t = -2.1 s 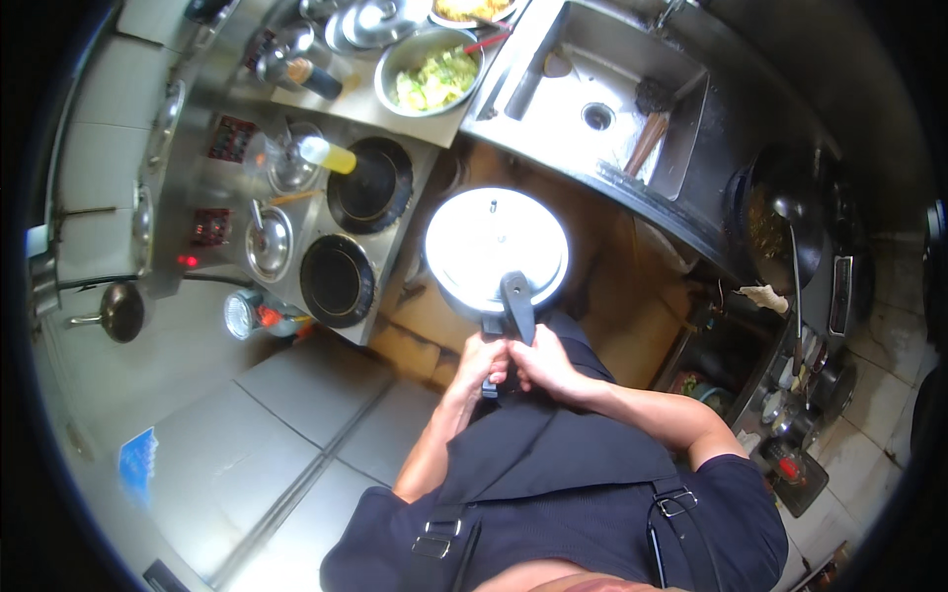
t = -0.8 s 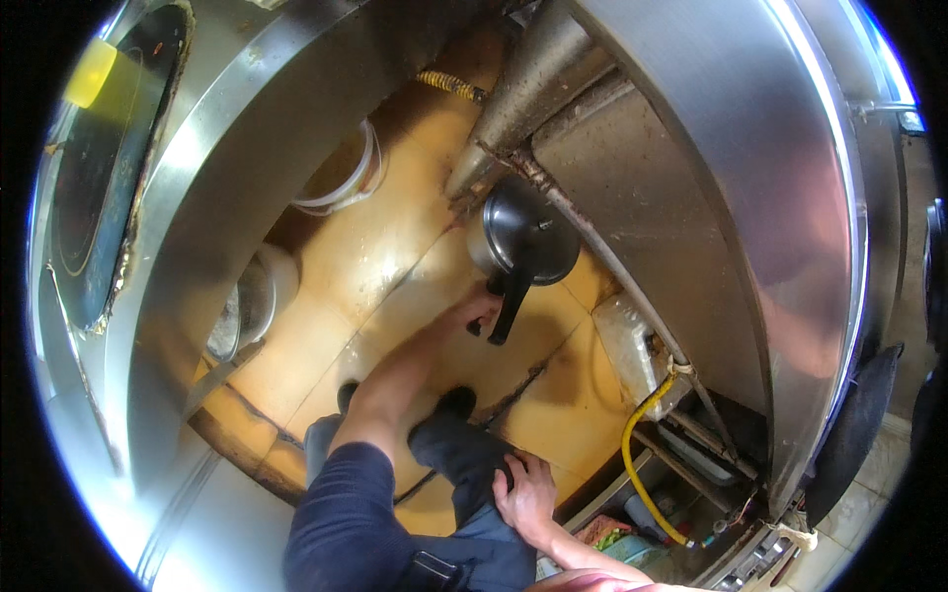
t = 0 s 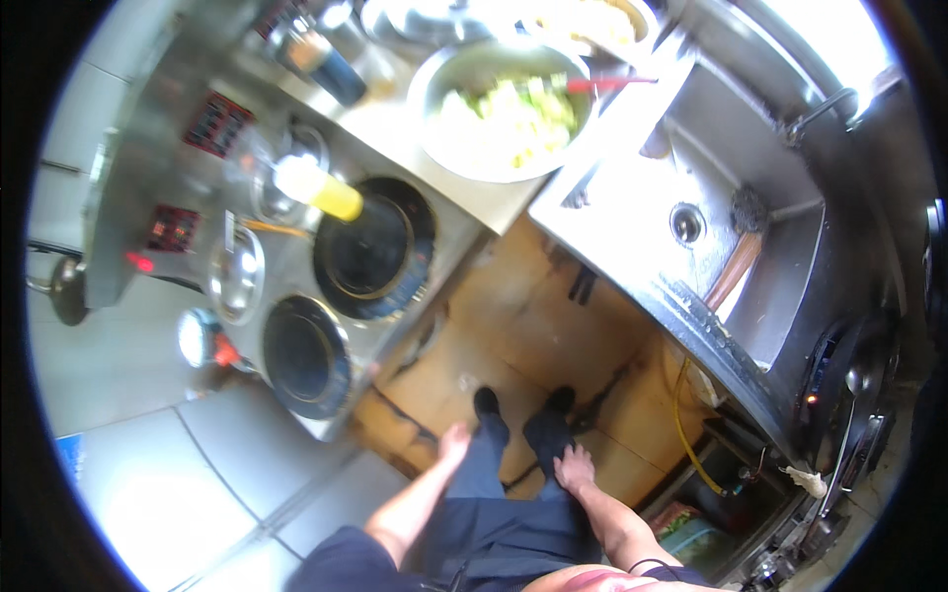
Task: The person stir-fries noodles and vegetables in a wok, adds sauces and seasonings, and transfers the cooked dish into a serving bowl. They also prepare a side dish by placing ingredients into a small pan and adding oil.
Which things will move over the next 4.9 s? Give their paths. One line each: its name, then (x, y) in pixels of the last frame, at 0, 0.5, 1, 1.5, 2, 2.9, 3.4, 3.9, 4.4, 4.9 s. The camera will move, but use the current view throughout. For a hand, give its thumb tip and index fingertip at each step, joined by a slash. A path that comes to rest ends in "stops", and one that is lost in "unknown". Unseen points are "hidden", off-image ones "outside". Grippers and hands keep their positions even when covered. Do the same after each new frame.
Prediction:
squeeze bottle of yellow oil: (318, 188) (318, 188) (318, 188) (319, 192) (303, 119) hidden hidden hidden hidden (715, 91)
left hand: (468, 431)/(468, 421) (385, 475)/(389, 473) (403, 395)/(405, 382) (353, 204)/(321, 202) (336, 143)/(321, 130) (513, 319)/(510, 314) (685, 441)/(683, 436) (717, 448)/(712, 445) (695, 471)/(688, 462) (769, 474)/(759, 470)
right hand: (555, 461)/(568, 448) (605, 469)/(605, 464) (629, 443)/(625, 440) (654, 448)/(650, 446) (600, 465)/(599, 461) (518, 532)/(509, 526) (617, 567)/(613, 564) (760, 562)/(761, 557) (800, 499)/(819, 478) (831, 492)/(848, 470)

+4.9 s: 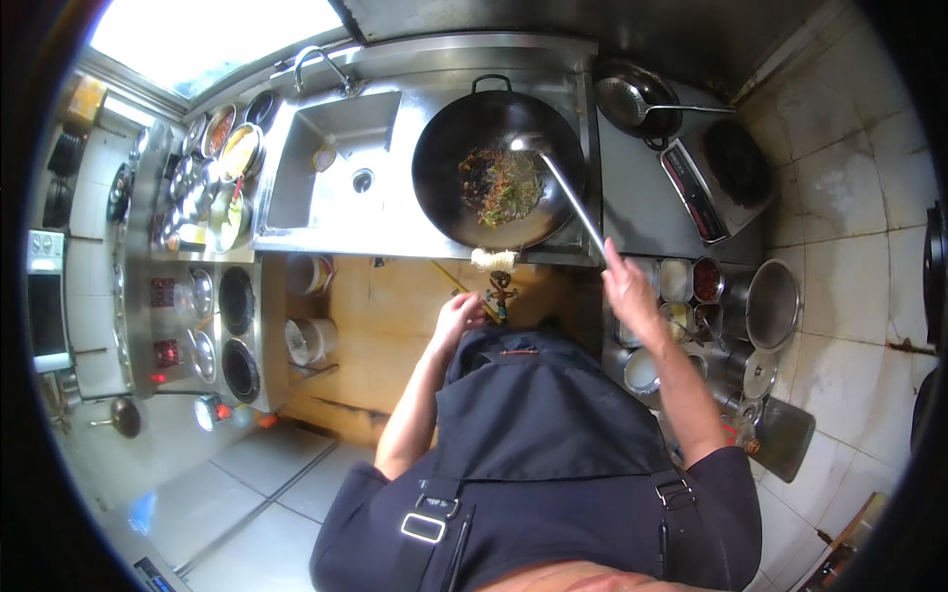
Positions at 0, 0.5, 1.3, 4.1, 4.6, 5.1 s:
long-handled steel ladle: (570, 197) (547, 210) (549, 228) (532, 253) (537, 217) (523, 244)
left hand: (474, 297)/(480, 300) (491, 249)/(493, 250) (478, 246)/(481, 245) unknown
right hand: (606, 273)/(608, 238) (589, 285)/(592, 251) (604, 311)/(606, 270) (567, 315)/(565, 290) (555, 272)/(555, 253) (549, 308)/(554, 278)

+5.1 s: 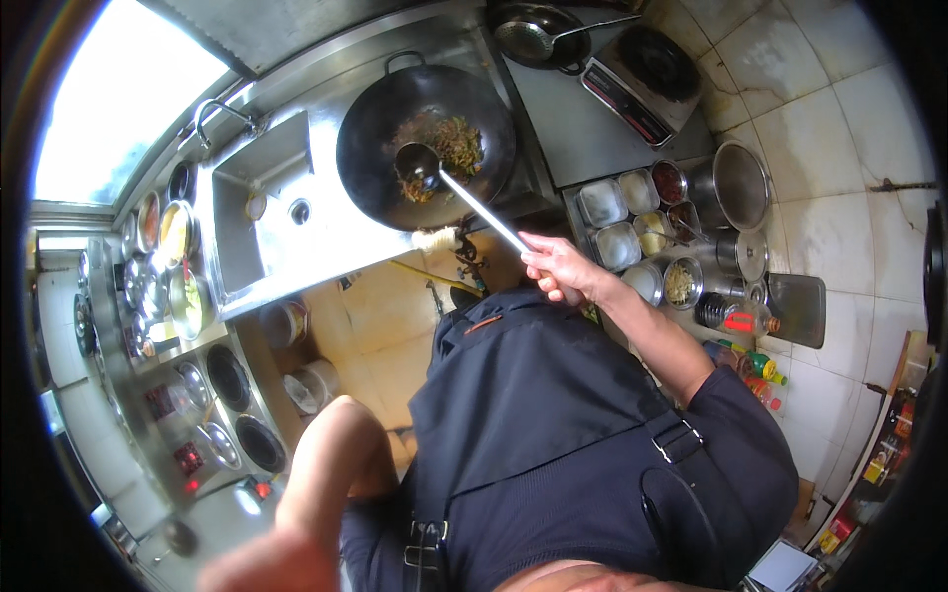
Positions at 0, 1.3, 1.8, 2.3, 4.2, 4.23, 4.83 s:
right hand: (525, 258)/(519, 228) (581, 347)/(598, 333) (520, 494)/(518, 493) (522, 517)/(521, 515) outside outside outside

